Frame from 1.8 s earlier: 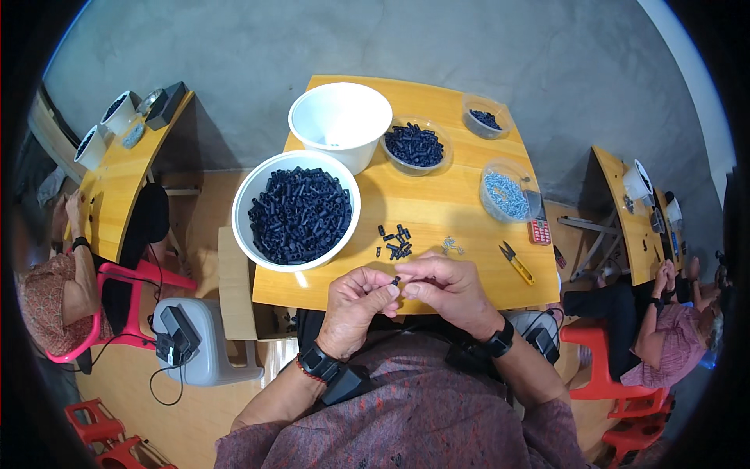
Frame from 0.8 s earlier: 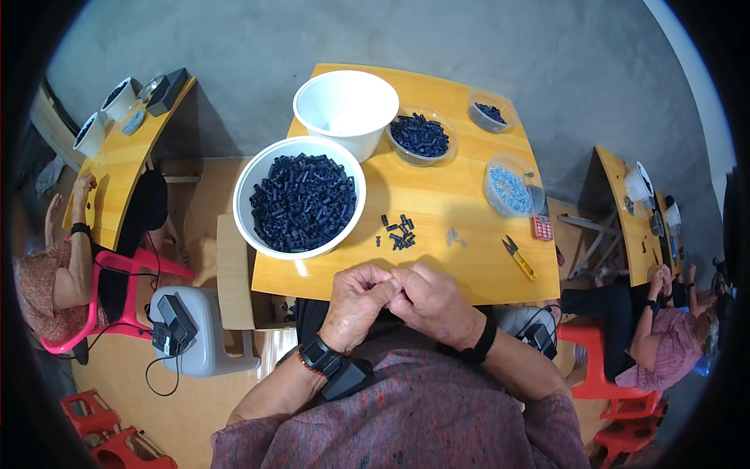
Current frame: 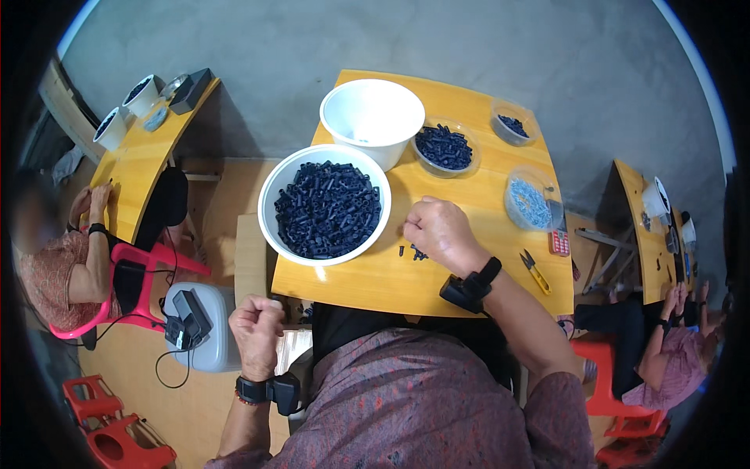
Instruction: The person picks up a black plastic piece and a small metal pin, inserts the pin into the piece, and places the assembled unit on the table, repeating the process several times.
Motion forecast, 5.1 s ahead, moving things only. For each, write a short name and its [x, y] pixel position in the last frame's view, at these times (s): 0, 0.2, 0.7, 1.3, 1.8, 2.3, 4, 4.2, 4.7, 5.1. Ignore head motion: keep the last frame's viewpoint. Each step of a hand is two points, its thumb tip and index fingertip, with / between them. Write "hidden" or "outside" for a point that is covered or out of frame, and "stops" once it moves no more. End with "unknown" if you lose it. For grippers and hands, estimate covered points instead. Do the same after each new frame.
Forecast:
black plastic sleeve: hidden hidden [445, 275] [421, 300] [411, 291] [414, 290] [418, 295] [417, 298] [414, 296] [401, 283]
left hand: [273, 304]/[273, 309] [280, 304]/[278, 305] [315, 316]/[311, 314] [421, 307]/[418, 300] [411, 296]/[408, 290] [415, 295]/[413, 289] [416, 299]/[415, 296] [416, 299]/[415, 296] [414, 298]/[413, 295] [401, 287]/[398, 286]
right hand: [409, 225]/[417, 229] [422, 227]/[425, 228] [454, 272]/[444, 267] [471, 283]/[466, 277] [470, 263]/[470, 262] [468, 272]/[469, 270] [433, 295]/[423, 289] [434, 297]/[421, 290] [428, 300]/[424, 298] [420, 252]/[415, 247]

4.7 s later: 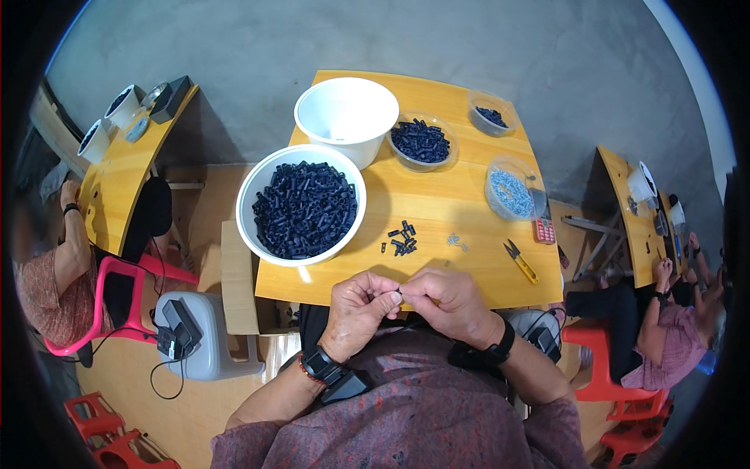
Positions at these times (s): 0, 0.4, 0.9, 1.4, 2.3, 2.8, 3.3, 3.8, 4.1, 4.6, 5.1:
black plastic sleeve: [397, 292] [383, 279] [389, 281] [395, 286] [394, 286] [393, 290] [400, 293] [401, 291] [405, 291] [373, 293] [339, 295]
small black plastic plunger: [383, 247] [383, 247] [391, 264] [400, 282] [396, 282] hidden hidden hidden hidden hidden hidden
left hand: [398, 294]/[397, 291] [384, 283]/[381, 282] [388, 284]/[386, 281] [395, 290]/[394, 287] [393, 290]/[392, 287] [394, 294]/[392, 292] [395, 295]/[397, 291] [395, 294]/[397, 292] [398, 294]/[401, 295] [400, 303]/[401, 305] [343, 300]/[332, 295]
right hand: [412, 295]/[407, 293] [401, 247]/[395, 242] [399, 257]/[398, 255] [410, 284]/[403, 277] [408, 285]/[405, 277] [403, 289]/[401, 286] [411, 292]/[406, 284] [405, 307]/[405, 278] [402, 310]/[410, 291] [403, 319]/[411, 309] [462, 254]/[461, 251]

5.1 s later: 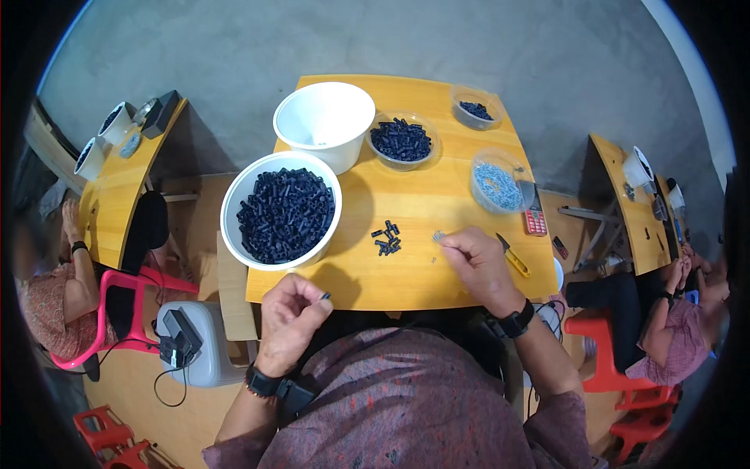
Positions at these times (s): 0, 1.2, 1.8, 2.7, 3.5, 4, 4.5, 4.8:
black plastic sleeve: hidden [400, 270] [400, 302] [385, 286] [382, 286] [382, 291] [369, 278] [372, 279]
left hand: [328, 302]/[318, 298] [312, 309]/[304, 299] [400, 307]/[395, 304] [378, 287]/[382, 281] [379, 287]/[381, 286] [379, 289]/[381, 289] [363, 278]/[367, 277] [367, 279]/[370, 277]
right hand: [448, 251]/[447, 248] [407, 269]/[404, 270] [439, 281]/[439, 278] [398, 281]/[395, 278] [394, 285]/[388, 285] [392, 295]/[390, 293] [387, 255]/[392, 251] [386, 255]/[389, 247]

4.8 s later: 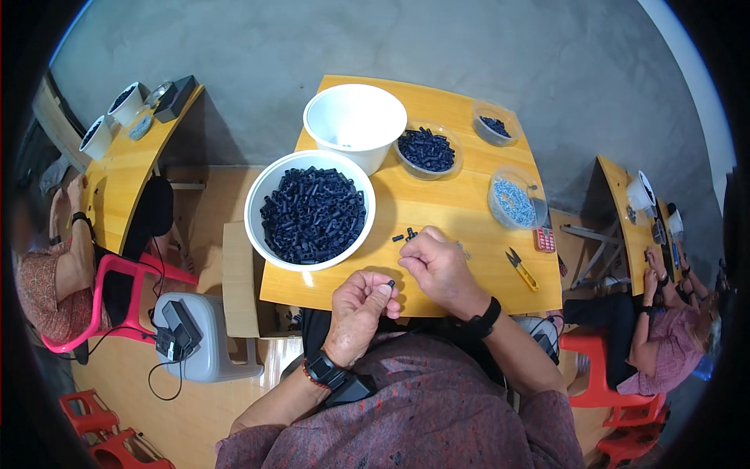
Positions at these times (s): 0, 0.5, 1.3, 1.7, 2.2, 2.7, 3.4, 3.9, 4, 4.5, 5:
black plastic sleeve: [391, 284] [401, 289] [398, 291] [398, 291] [401, 289] [395, 294] [386, 300] hidden hidden hidden hidden
left hand: [387, 284]/[389, 282] [394, 289]/[400, 287] [392, 289]/[398, 288] [397, 292]/[399, 291] [394, 289]/[402, 292] [397, 301]/[401, 304] [379, 304]/[374, 305] [260, 304]/[263, 310] [263, 301]/[268, 304] [287, 318]/[286, 323] [392, 266]/[397, 253]
right hand: [406, 261]/[409, 254] [413, 282]/[408, 276] [409, 284]/[405, 280] [408, 288]/[403, 282] [401, 306]/[403, 281] [401, 315]/[409, 303] [456, 271]/[457, 262] [471, 244]/[469, 241] [464, 254]/[462, 252] [448, 267]/[450, 266] [445, 268]/[448, 268]

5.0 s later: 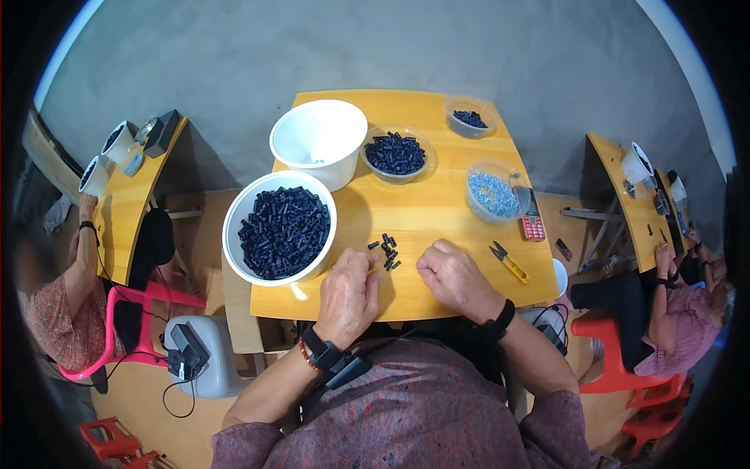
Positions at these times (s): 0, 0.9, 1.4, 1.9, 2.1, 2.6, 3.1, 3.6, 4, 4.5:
black plastic sleeve: [373, 245] [390, 291] [390, 297] [394, 306] [391, 302] [393, 304] [379, 297] [383, 297] stops
small black plastic plunger: hidden [397, 265] [397, 265] [397, 265] [397, 265] [397, 265] [397, 269] [392, 294] stops
left hand: [370, 273]/[373, 260] [387, 292]/[386, 289] [386, 300]/[384, 298] [391, 306]/[387, 308] [387, 303]/[384, 304] [387, 303]/[386, 305] [373, 295]/[380, 294] [375, 295]/[383, 296] [376, 295]/[383, 296] [379, 301]/[384, 301]
right hand: [426, 269]/[429, 270] [420, 287]/[413, 286] [404, 298]/[399, 292] [404, 302]/[397, 295] [406, 303]/[402, 297] [408, 299]/[404, 295] [407, 270]/[405, 266] [404, 293]/[400, 291] [398, 293]/[394, 289] [400, 293]/[394, 293]

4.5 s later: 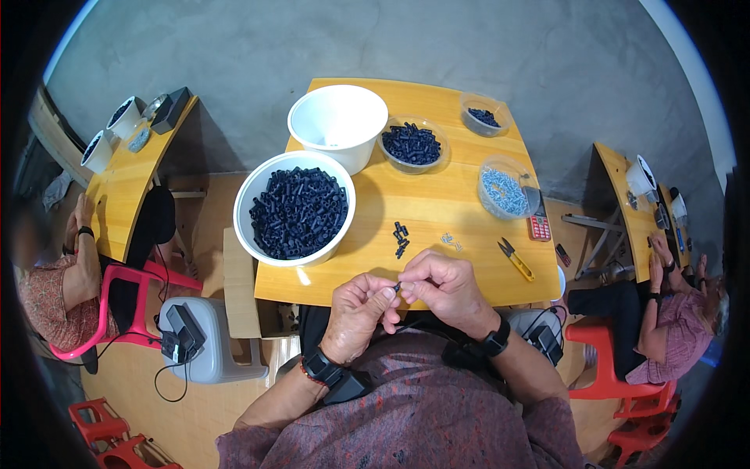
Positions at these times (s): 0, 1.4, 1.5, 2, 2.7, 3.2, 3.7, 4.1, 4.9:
left hand: [389, 289]/[393, 289] [390, 293]/[394, 299] [389, 293]/[393, 300] [383, 287]/[381, 290] [255, 314]/[254, 315] [261, 302]/[259, 304] [389, 257]/[399, 246] [383, 239]/[393, 233] [392, 257]/[394, 250]
right hand: [410, 282]/[404, 281] [393, 308]/[396, 290] [392, 308]/[396, 293] [414, 292]/[409, 277] [468, 253]/[467, 253] [470, 256]/[470, 257] [447, 275]/[445, 271] unknown

